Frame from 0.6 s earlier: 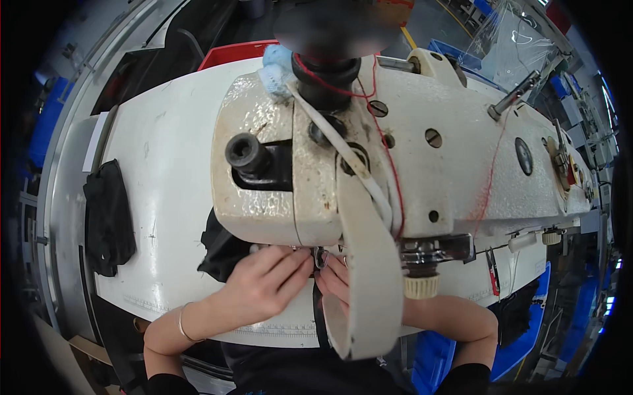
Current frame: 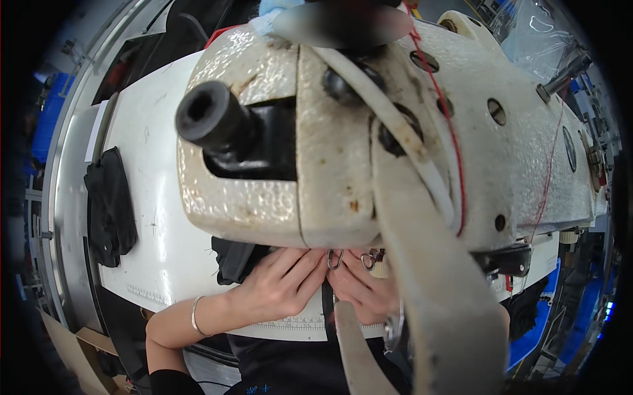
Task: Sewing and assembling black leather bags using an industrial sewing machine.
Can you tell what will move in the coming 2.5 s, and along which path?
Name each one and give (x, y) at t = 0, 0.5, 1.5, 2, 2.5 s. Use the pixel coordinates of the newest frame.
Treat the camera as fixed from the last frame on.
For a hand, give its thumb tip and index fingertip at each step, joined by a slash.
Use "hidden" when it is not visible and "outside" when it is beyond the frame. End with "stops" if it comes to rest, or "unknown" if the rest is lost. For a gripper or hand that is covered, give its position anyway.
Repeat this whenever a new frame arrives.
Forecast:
black fabric bag panel: (238, 260) (225, 210) (241, 243) (272, 254) (269, 260)
black zipper strip: (327, 299) (327, 279) (326, 264) (329, 278) (327, 278)
left hand: (308, 288)/(318, 271) (295, 242)/(312, 226) (203, 236)/(214, 226) (303, 337)/(317, 324) (287, 340)/(298, 328)
right hand: (352, 284)/(347, 280) (350, 256)/(334, 240) (340, 340)/(333, 326) (343, 348)/(335, 331) (344, 348)/(335, 331)

